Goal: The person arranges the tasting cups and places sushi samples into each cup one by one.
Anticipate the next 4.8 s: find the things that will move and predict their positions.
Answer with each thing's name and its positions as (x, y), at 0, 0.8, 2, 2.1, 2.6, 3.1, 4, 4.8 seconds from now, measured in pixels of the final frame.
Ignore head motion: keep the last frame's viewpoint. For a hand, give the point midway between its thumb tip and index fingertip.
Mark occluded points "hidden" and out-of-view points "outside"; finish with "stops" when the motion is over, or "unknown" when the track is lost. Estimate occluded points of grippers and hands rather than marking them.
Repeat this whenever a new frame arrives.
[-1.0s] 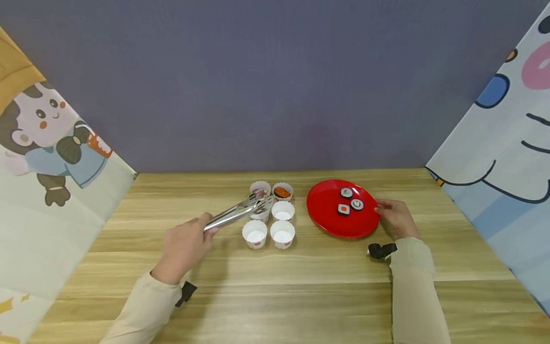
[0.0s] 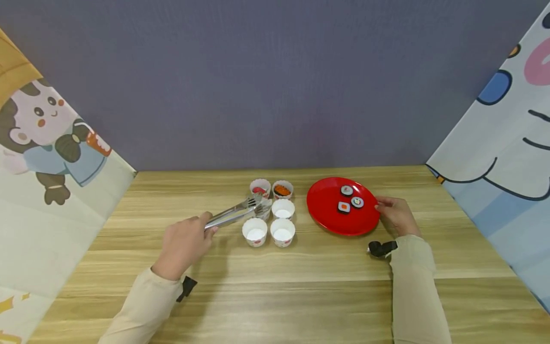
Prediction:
metal tongs: (237, 213) (237, 211) (287, 208) (290, 208) (314, 209) (318, 209) (323, 213) (326, 214)
left hand: (214, 227) (215, 226) (264, 224) (268, 223) (289, 224) (299, 218) (306, 224) (311, 228)

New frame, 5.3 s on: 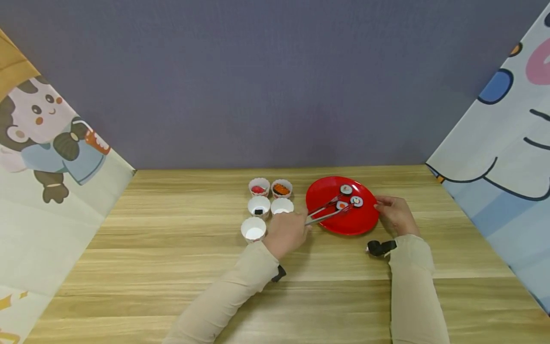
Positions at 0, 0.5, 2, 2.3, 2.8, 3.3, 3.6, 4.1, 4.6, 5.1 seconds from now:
metal tongs: (324, 214) (317, 210) (265, 210) (261, 210) (261, 213) (264, 213) (264, 213) (264, 211) (266, 208) (289, 205)
square sushi with orange center: (342, 205) (338, 203) (288, 198) (284, 198) (284, 202) (283, 204) (284, 204) (283, 208) stops
left hand: (308, 226) (303, 222) (244, 227) (239, 228) (240, 229) (243, 228) (243, 228) (243, 228) (245, 226) (272, 221)

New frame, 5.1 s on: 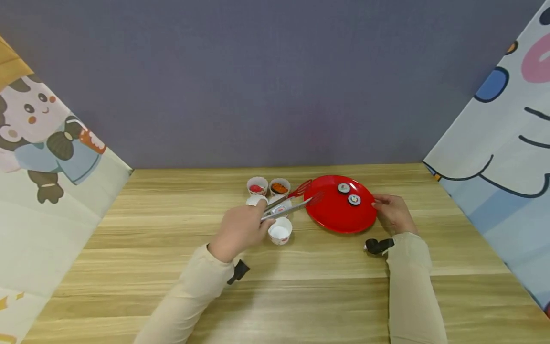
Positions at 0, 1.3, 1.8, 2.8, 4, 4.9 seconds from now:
metal tongs: (287, 204) (330, 206) (337, 208) (336, 207) (317, 205) (281, 213)
round sushi with multicolored center: (354, 200) (354, 200) (354, 200) (354, 199) (339, 198) (310, 203)
left hand: (270, 220) (316, 214) (323, 213) (324, 214) (299, 219) (261, 230)

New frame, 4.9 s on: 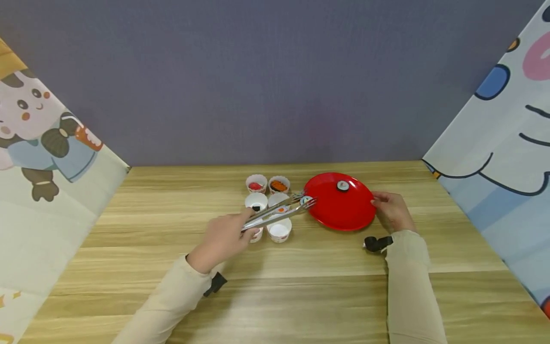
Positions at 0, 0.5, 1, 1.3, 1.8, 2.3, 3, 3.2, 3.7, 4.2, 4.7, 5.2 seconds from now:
metal tongs: (277, 212) (262, 215) (244, 219) (234, 224) (221, 227) (219, 230) (220, 234) (220, 234) (220, 234) (226, 228) (244, 223) (262, 216)
round sushi with multicolored center: (307, 202) (292, 203) (275, 207) (268, 211) (258, 213) (254, 217) (253, 223) (254, 228) stops
left hand: (257, 229) (242, 231) (221, 238) (213, 242) (199, 244) (197, 247) (196, 251) (197, 250) (196, 251) (202, 246) (223, 239) (241, 232)

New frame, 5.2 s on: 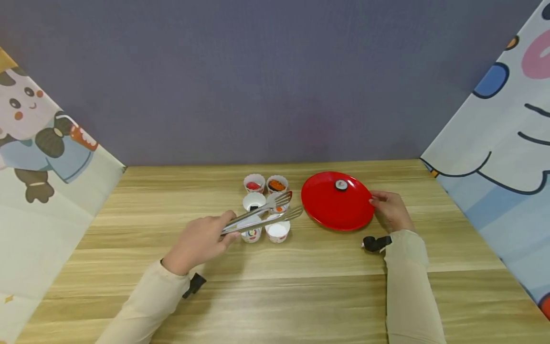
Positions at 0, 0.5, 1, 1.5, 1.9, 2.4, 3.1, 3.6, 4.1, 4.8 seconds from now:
metal tongs: (260, 216) (276, 209) (297, 205) (306, 201) (309, 199) (314, 196) (323, 195) (326, 193) stops
left hand: (238, 232) (255, 224) (277, 218) (285, 215) (293, 208) (300, 206) (312, 205) (316, 199) stops

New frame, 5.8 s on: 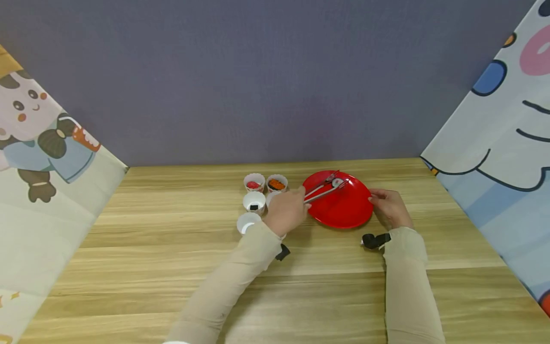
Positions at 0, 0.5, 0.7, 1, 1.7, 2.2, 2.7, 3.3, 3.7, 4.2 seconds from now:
metal tongs: (321, 192) (313, 196) (307, 200) (299, 203) (279, 212) (266, 219) (250, 225) (252, 232) stops
round sushi with red-green center: (338, 183) (333, 188) (328, 191) (320, 192) (305, 200) (294, 207) (280, 212) (279, 225) stops
left hand: (309, 201) (301, 208) (292, 213) (281, 218) (259, 231) (244, 240) (228, 246) stops

